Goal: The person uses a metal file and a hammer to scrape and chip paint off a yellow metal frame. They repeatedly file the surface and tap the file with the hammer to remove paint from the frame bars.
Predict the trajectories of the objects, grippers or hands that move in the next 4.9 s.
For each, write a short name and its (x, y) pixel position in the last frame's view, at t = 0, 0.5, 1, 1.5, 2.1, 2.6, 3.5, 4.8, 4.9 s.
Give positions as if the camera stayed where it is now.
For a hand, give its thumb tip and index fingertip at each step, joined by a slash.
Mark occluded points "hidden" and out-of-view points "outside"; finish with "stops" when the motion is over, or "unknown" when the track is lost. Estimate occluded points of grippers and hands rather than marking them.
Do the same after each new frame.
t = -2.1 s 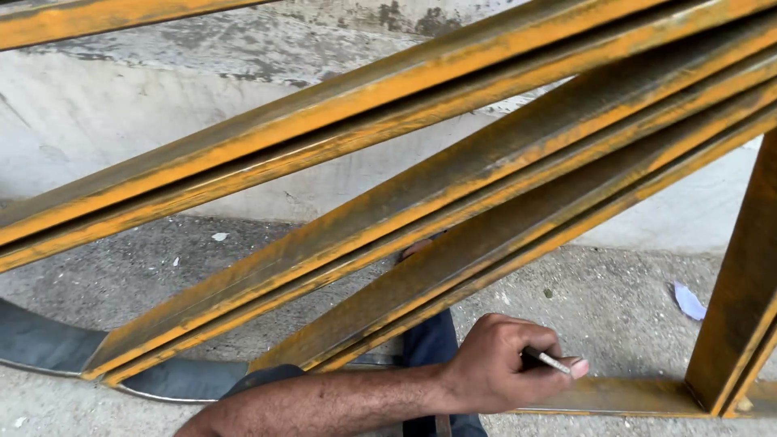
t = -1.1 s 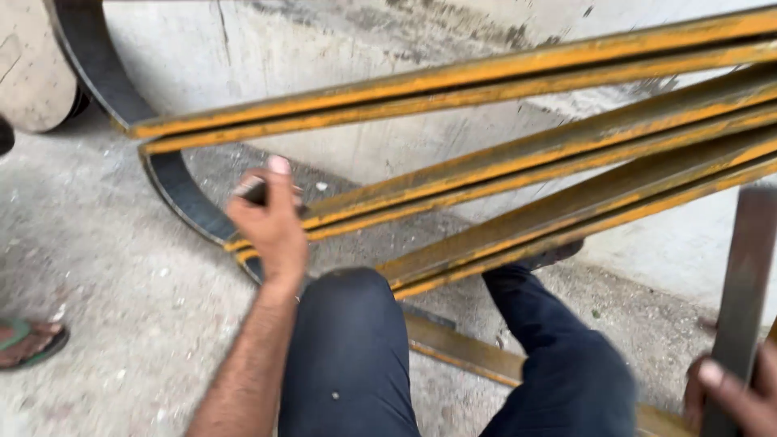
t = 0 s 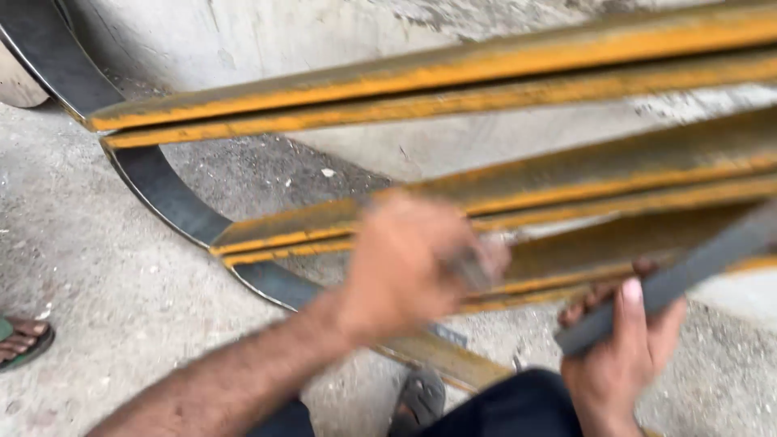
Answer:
flat metal file: (455, 257) (419, 258) (458, 235) (505, 198) (529, 120) (521, 131) (566, 168) (522, 169) (514, 168)
square steel bar (hammer): (674, 279) (606, 301) (590, 324) (616, 322) (617, 310) (659, 373) (633, 328) (631, 365) (587, 336)
left hand: (484, 250)/(460, 248) (475, 297)/(437, 289) (508, 269)/(497, 261) (574, 223)/(548, 211) (661, 170)/(624, 154) (635, 177)/(602, 168) (628, 185)/(614, 164) (587, 177)/(560, 175) (576, 175)/(552, 173)
right hand: (631, 287)/(639, 272) (567, 311)/(583, 284) (574, 316)/(575, 311) (570, 323)/(602, 307) (580, 312)/(602, 302) (671, 338)/(649, 347) (609, 324)/(629, 314) (631, 335)/(628, 320) (621, 336)/(615, 317)

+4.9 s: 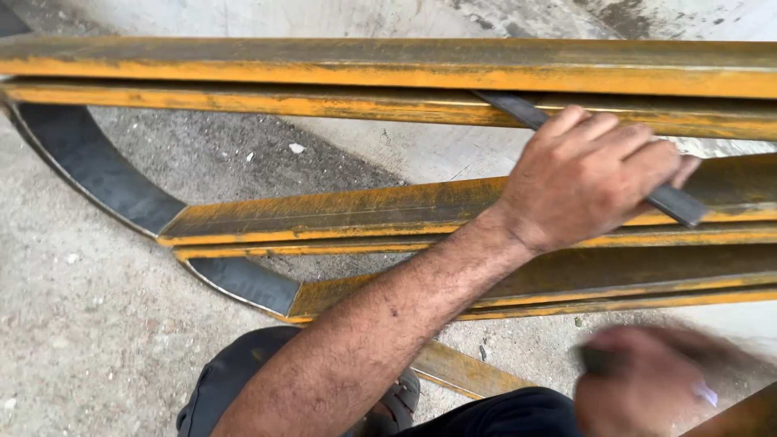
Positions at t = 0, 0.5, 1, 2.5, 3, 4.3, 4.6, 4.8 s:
flat metal file: (589, 155) (644, 162) (637, 141) (592, 118) hidden hidden hidden (589, 104)
square steel bar (hammer): (643, 362) (697, 365) (696, 365) (677, 378) (672, 344) (661, 373) (675, 373) (675, 370)
left hand: (687, 171)/(647, 165) (767, 232)/(730, 213) (732, 167)/(731, 130) (714, 188)/(687, 187) (695, 169)/(670, 180) unknown
right hand: (694, 366)/(676, 339) (692, 352)/(703, 340) (686, 352)/(692, 343) (665, 362)/(674, 350) (638, 344)/(641, 344) (697, 354)/(661, 355) (694, 351)/(685, 339) (691, 344)/(684, 337)

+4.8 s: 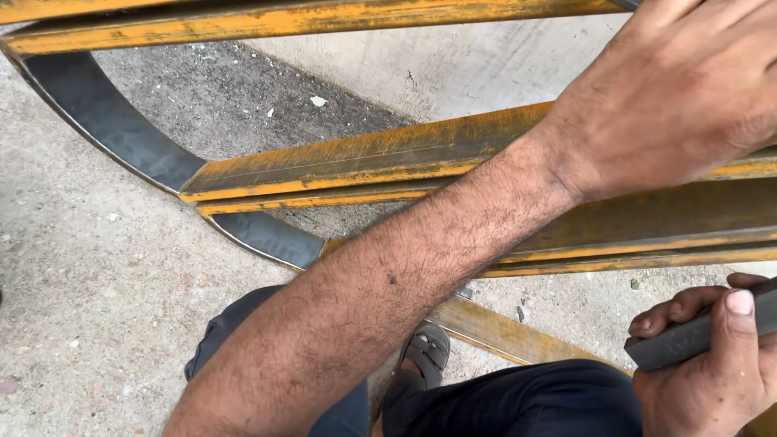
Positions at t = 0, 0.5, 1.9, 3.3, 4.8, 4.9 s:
flat metal file: (629, 4) (632, 20) (645, 55) (652, 72) (666, 98) (663, 83)
square steel bar (hammer): (714, 330) (715, 331) (728, 317) (709, 314) (710, 289) (707, 286)
left hand: outside outside (751, 89)/(764, 37) (744, 110)/outside outside outside/(773, 145)
right hand: (737, 301)/(728, 294) (733, 303)/(723, 296) (644, 289)/(671, 277) (709, 294)/(709, 284) (691, 268)/(701, 264) (694, 265)/(704, 257)

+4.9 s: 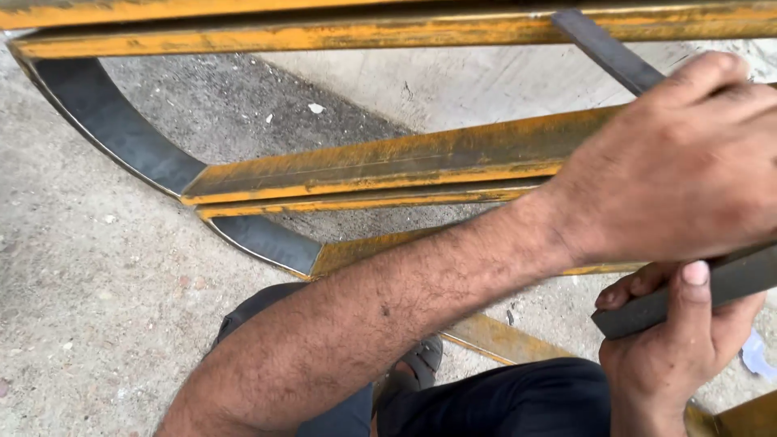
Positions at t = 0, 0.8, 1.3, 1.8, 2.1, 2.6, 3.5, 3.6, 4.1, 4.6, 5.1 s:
flat metal file: (662, 95) (651, 81) (655, 86) (656, 68) (657, 72) (648, 172) (458, 212) (466, 214) (487, 208) (477, 184) (474, 144)
square steel bar (hammer): (704, 289) (716, 299) (712, 271) (728, 328) (700, 258) (677, 338) (661, 239) (632, 235) (544, 226) (532, 231) (525, 236)
left hand: outside/(766, 155) (773, 137)/outside outside/(761, 90) (747, 130)/(751, 78) (752, 114)/(763, 63) outside/(744, 230) (511, 233)/(481, 227) (507, 228)/(483, 218) (517, 215)/(501, 198) (526, 196)/(506, 178) (502, 157)/(508, 74)
right hand: (691, 269)/(701, 262) (691, 286)/(695, 276) (690, 319)/(711, 293) (713, 304)/(718, 289) (753, 302)/(733, 310) (744, 288)/(729, 273) (615, 302)/(587, 275) (592, 293)/(565, 271) (534, 258)/(500, 252) (525, 258)/(490, 255) (521, 257)/(486, 257)

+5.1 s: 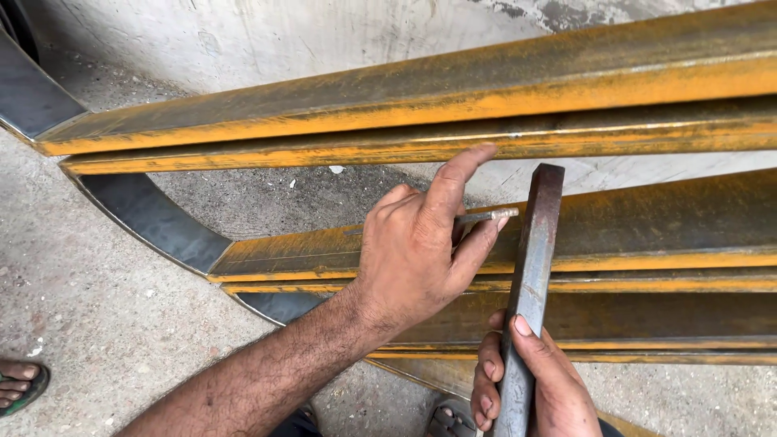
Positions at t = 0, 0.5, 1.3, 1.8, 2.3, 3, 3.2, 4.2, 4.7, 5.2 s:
flat metal file: (461, 218) (449, 209) (434, 196) (484, 273) (511, 275) (508, 106) (514, 80) (586, 102) (550, 141) (527, 79)
square steel bar (hammer): (529, 297) (525, 303) (542, 298) (536, 303) (533, 299) (533, 315) (532, 302) (658, 381) (660, 364) (667, 373)
left hand: (493, 228)/(489, 155) (482, 211)/(464, 124) (465, 187)/(427, 109) (560, 323)/(556, 269) (604, 314)/(585, 294) (660, 203)/(622, 194) (662, 163)/(628, 154) (682, 160)/(677, 95) (646, 162)/(630, 125) (715, 197)/(653, 157)
right hand: (525, 320)/(490, 317) (524, 323)/(492, 322) (543, 326)/(504, 325) (545, 324)/(513, 335) (539, 326)/(514, 351) (540, 322)/(501, 325) (539, 323)/(502, 325) (629, 331)/(636, 309) (689, 401)/(662, 343) (718, 387)/(686, 339)

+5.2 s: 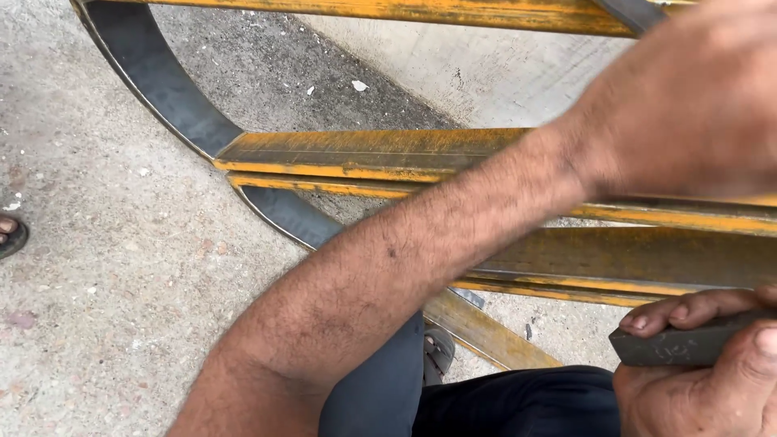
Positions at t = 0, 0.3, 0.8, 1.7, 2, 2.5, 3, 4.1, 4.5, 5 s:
flat metal file: (637, 15) (690, 49) (691, 50) (693, 50) (704, 29) (661, 7) (725, 55) (587, 80) (583, 81) (598, 82)
square steel bar (hammer): (704, 340) (703, 337) (693, 337) (746, 336) (722, 294) (737, 305) (736, 305) outside (767, 285) (614, 274)
left hand: outside/(759, 117) (744, 103)/(740, 61) unknown
right hand: (765, 354)/(725, 311) (757, 341)/(723, 309) (751, 340)/(717, 299) (762, 318)/(760, 294) (687, 264)/(719, 253) (734, 286)/(745, 280) (748, 287)/(750, 277) (730, 296)/(727, 283) (730, 291)/(724, 279) (647, 320)/(688, 295)

